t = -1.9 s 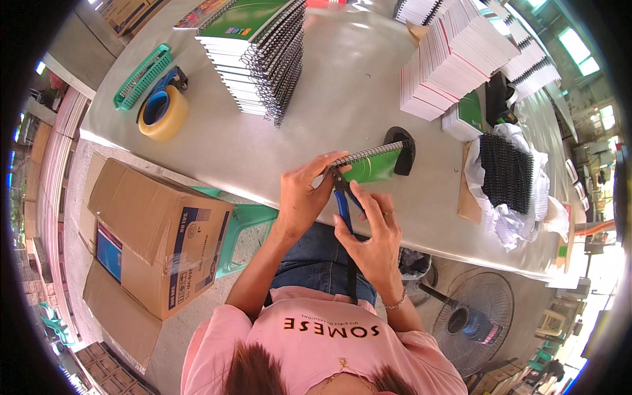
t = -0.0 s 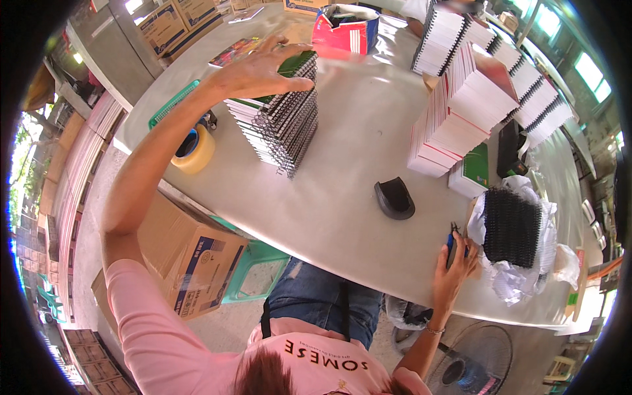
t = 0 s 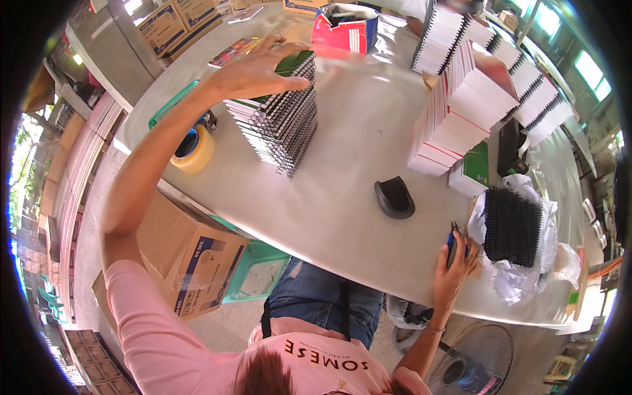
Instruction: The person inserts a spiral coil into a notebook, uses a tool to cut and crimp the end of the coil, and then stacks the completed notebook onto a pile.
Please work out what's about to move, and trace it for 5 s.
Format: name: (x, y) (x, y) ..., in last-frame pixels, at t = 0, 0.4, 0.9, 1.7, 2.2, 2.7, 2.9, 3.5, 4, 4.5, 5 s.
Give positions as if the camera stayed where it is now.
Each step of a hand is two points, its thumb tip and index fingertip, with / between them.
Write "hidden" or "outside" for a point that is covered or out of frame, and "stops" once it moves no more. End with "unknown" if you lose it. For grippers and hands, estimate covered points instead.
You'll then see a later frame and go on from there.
green notebook: (475, 163) (475, 163) (475, 163) (479, 161) (515, 194) (376, 211) (348, 210) (343, 214) (344, 218) (351, 215) (352, 215)
black spiral coil: hidden hidden hidden hidden hidden hidden hidden hidden (540, 248) (420, 232) (409, 233)
left hand: (306, 87)/(303, 46) (301, 94)/(288, 40) (299, 88)/(286, 36) (336, 226)/(353, 155) (440, 222)/(451, 161) (371, 208)/(382, 197) (344, 210)/(354, 203) (377, 239)/(362, 214) (378, 232)/(361, 216) (382, 231)/(365, 216) (383, 230)/(365, 214)
right hand: (446, 248)/(458, 233) (447, 247)/(458, 232) (455, 240)/(461, 230) (482, 165)/(487, 170) (512, 209)/(514, 204) (531, 248)/(541, 246) (526, 245)/(534, 243) (524, 246)/(530, 246) (542, 241)/(543, 235) (410, 238)/(413, 222) (396, 232)/(397, 222)

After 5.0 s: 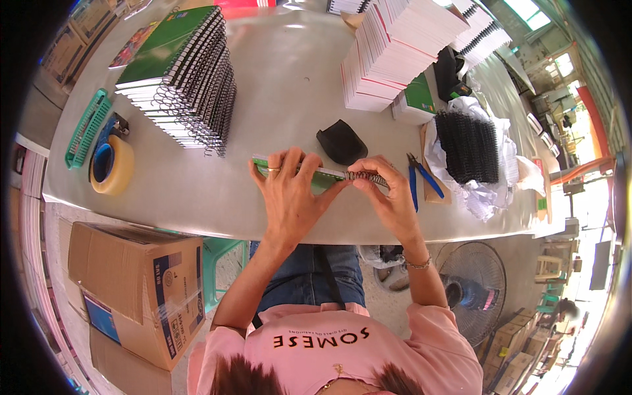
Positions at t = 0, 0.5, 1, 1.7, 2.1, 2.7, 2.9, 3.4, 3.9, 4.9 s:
black rubber pad: (342, 142) (342, 142) (342, 142) (340, 141) (364, 147) (382, 186) (356, 179) (350, 175) (350, 182) (345, 178)
black spiral coil: (370, 179) (369, 178) (365, 177) (363, 182) (360, 203) (361, 209) (361, 212) (360, 216) (364, 218) (357, 213)
left hand: (340, 183)/(315, 171) (341, 183)/(315, 170) (338, 180)/(317, 165) (318, 182)/(284, 151) (307, 194)/(274, 155) (321, 200)/(276, 154) (322, 201)/(276, 154) (319, 198)/(276, 155) stops
right hand: (356, 180)/(355, 170) (356, 179)/(356, 170) (357, 179)/(358, 170) (355, 162)/(351, 153) (372, 166)/(366, 153) (432, 189)/(392, 195) (366, 200)/(375, 190) (352, 194)/(363, 186) (368, 196)/(373, 194) (352, 192)/(358, 187)

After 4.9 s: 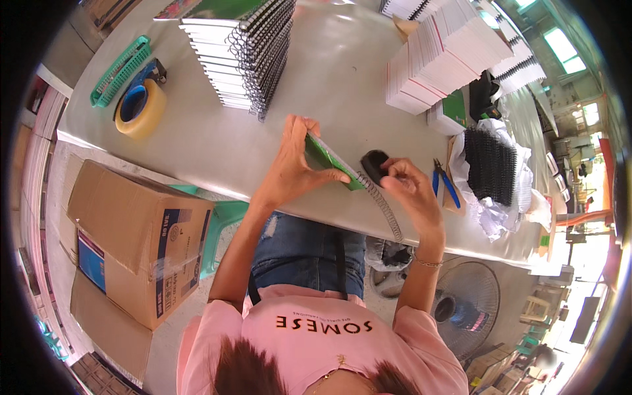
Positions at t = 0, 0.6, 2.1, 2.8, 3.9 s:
green notebook: (333, 162) (333, 166) (333, 165) (329, 165) (354, 163)
black rubber pad: (376, 168) (377, 185) (361, 168) (346, 165) (384, 130)
black spiral coil: (381, 202) (382, 212) (369, 197) (364, 198) (366, 160)
left hand: (344, 181)/(318, 132) (346, 186)/(323, 134) (344, 188)/(322, 120) (344, 194)/(328, 129) (335, 148)/(335, 142)
right hand: (380, 182)/(386, 179) (391, 189)/(388, 193) (382, 183)/(377, 180) (356, 183)/(357, 180) (432, 195)/(450, 178)

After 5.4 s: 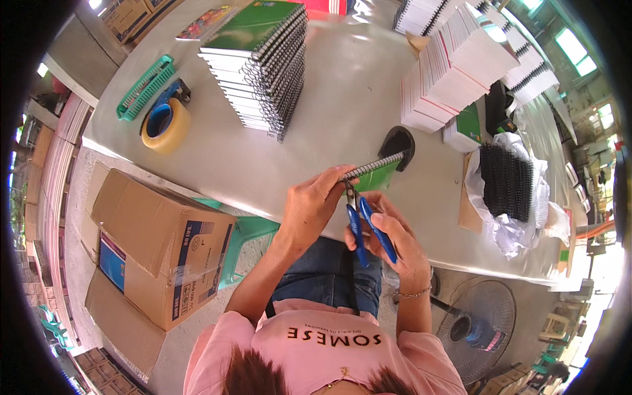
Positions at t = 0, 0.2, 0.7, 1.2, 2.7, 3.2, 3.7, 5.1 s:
green notebook: (370, 175) (356, 144) (244, 21) (254, 23) stops
green notebook: (468, 122) (468, 122) (468, 122) (468, 122) (470, 128) (474, 125) (450, 158) (351, 161)
blue-handled cutting pliers: (361, 217) (420, 195) (440, 180) (440, 183) stops
black spiral coil: (373, 165) (359, 126) (275, 32) (281, 29) stops
left hand: (342, 182)/(349, 165) (328, 149)/(329, 127) (208, 17)/(197, 30) (215, 36)/(205, 45) (395, 140)/(405, 134) (396, 135)/(404, 135) (420, 158)/(431, 140) (380, 184)/(365, 164)
right hand: (378, 214)/(359, 200) (418, 202)/(417, 181) (433, 190)/(443, 171) (436, 190)/(444, 173) (472, 131)/(475, 136) (477, 128)/(481, 130) (438, 183)/(447, 187) (514, 208)/(521, 203)

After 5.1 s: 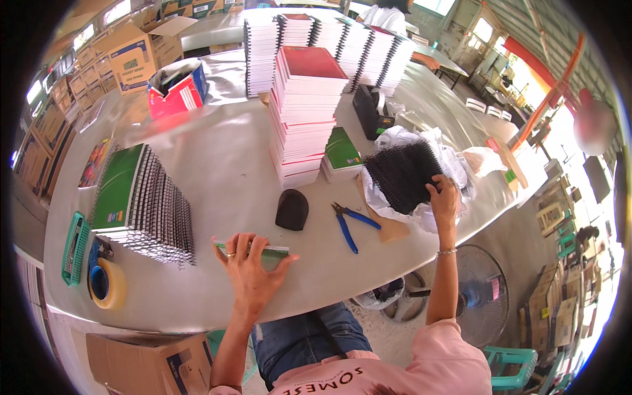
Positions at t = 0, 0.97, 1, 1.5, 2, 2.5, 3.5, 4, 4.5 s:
green notebook: (255, 253) (241, 257) (241, 258) (243, 257) (243, 257) (242, 253) stops
black spiral coil: hidden hidden hidden hidden hidden (437, 187) (310, 241) (312, 250) (312, 247)
left hand: (291, 255)/(268, 248) (269, 255)/(254, 252) (269, 256)/(255, 252) (271, 254)/(256, 252) (272, 253)/(256, 250) (273, 252)/(254, 245) (271, 252)/(255, 245) (269, 253)/(260, 241) (268, 251)/(259, 239)
right hand: (431, 187)/(436, 178) (425, 186)/(431, 179) (425, 186)/(431, 179) (427, 182)/(430, 179) (432, 178)/(437, 174) (436, 185)/(432, 180) (285, 251)/(280, 243) (286, 253)/(284, 247) (278, 250)/(283, 244)

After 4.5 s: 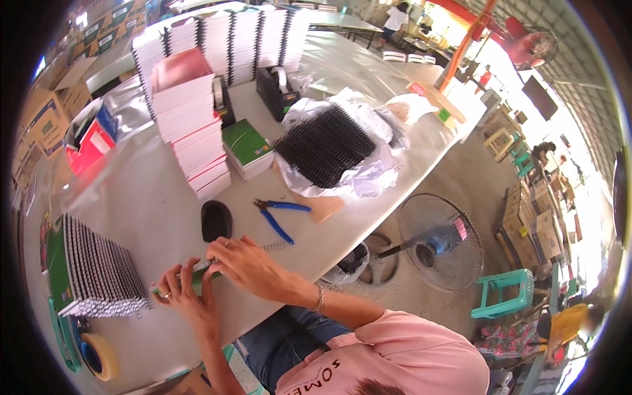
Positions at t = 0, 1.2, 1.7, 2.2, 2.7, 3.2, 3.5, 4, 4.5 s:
green notebook: (184, 281) (198, 273) (201, 272) (204, 272) (216, 272) (205, 275) (204, 276) (203, 278) (216, 274)
black rubber pad: (216, 220) (224, 226) (223, 245) (232, 250) (242, 229) (232, 236) (222, 256) (219, 263) (213, 245)
black spiral coil: (245, 254) (259, 261) (252, 262) (259, 271) (263, 263) (253, 271) (251, 271) (259, 274) (249, 270)
left hand: (209, 271)/(195, 262) (216, 270)/(175, 265) (216, 271)/(175, 265) (218, 272)/(177, 262) (226, 275)/(187, 261) (215, 280)/(168, 256) (215, 282)/(172, 259) (216, 283)/(172, 261) (228, 280)/(183, 257)
right hand: (214, 268)/(216, 260) (242, 231)/(234, 228) (243, 259)/(240, 248) (247, 265)/(246, 250) (246, 251)/(252, 234) (243, 263)/(240, 241) (234, 263)/(231, 258) (236, 272)/(228, 263) (228, 262)/(225, 250)

